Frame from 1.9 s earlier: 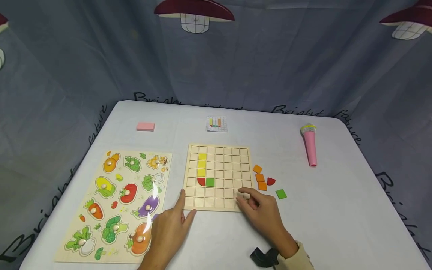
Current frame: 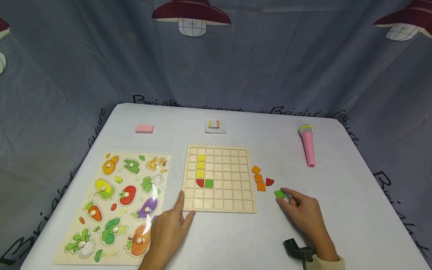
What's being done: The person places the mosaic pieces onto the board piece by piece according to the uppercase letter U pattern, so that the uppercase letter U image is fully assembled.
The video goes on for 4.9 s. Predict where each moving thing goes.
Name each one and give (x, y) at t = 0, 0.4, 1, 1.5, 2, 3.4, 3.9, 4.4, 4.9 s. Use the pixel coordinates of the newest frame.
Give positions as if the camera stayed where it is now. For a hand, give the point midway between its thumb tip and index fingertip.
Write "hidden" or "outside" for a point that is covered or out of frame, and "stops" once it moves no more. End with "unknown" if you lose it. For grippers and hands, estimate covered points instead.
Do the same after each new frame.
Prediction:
green square tile: (279, 194) (277, 195) (260, 194) (243, 193) (228, 187) (218, 183) stops
right hand: (284, 196) (281, 198) (263, 197) (247, 196) (231, 190) (227, 186) (239, 188) (262, 186) (275, 184)

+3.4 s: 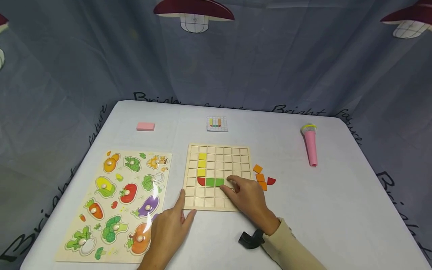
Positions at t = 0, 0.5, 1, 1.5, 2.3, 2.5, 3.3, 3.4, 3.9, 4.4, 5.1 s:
red quarter-circle tile: (271, 181) (271, 181) (271, 181) (271, 180) (271, 180) (272, 180) (264, 181) (262, 181) (249, 185) (238, 186) (228, 182)
right hand: (228, 185) (240, 187) (263, 186) (277, 184) (278, 184) (277, 184) (269, 184) (267, 184) (255, 187) (242, 188) (232, 184)

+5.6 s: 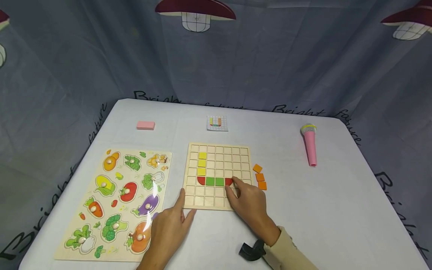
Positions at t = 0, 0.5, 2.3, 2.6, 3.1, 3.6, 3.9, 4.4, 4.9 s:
orange square tile: (262, 185) (262, 185) (262, 185) (262, 186) (261, 185) (250, 184) (240, 180) (231, 174) (229, 173)
right hand: (234, 183) (236, 184) (268, 187) (268, 187) (265, 187) (254, 185) (245, 182) (235, 175) (232, 174)

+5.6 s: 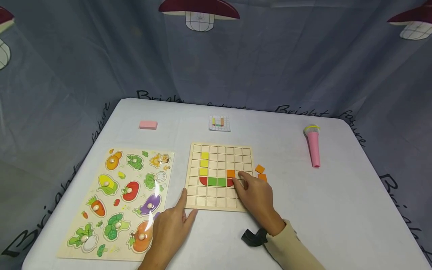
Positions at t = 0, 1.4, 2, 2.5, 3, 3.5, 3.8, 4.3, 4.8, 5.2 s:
orange square tile: (263, 177) (263, 178) (262, 178) (261, 177) (262, 178) (259, 175) (250, 174) (238, 171) (231, 166) (230, 165)
right hand: (240, 177) (268, 179) (268, 180) (268, 181) (268, 181) (265, 179) (257, 178) (244, 174) (236, 169) (235, 168)

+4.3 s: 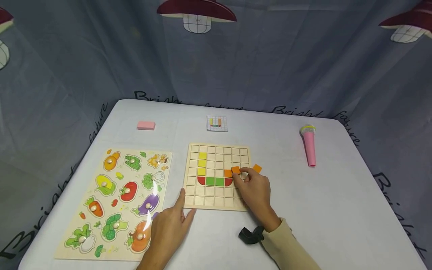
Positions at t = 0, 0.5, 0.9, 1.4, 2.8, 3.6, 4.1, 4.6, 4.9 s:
orange square tile: (236, 170) (229, 166) stops
orange square tile: (257, 168) (257, 168) (257, 168) (257, 168) (257, 168) (257, 168) (257, 168) (253, 165) (243, 162)
right hand: (241, 173) (234, 169) (233, 168) (232, 164) (258, 171) (265, 171) (265, 171) (261, 167) (249, 163)

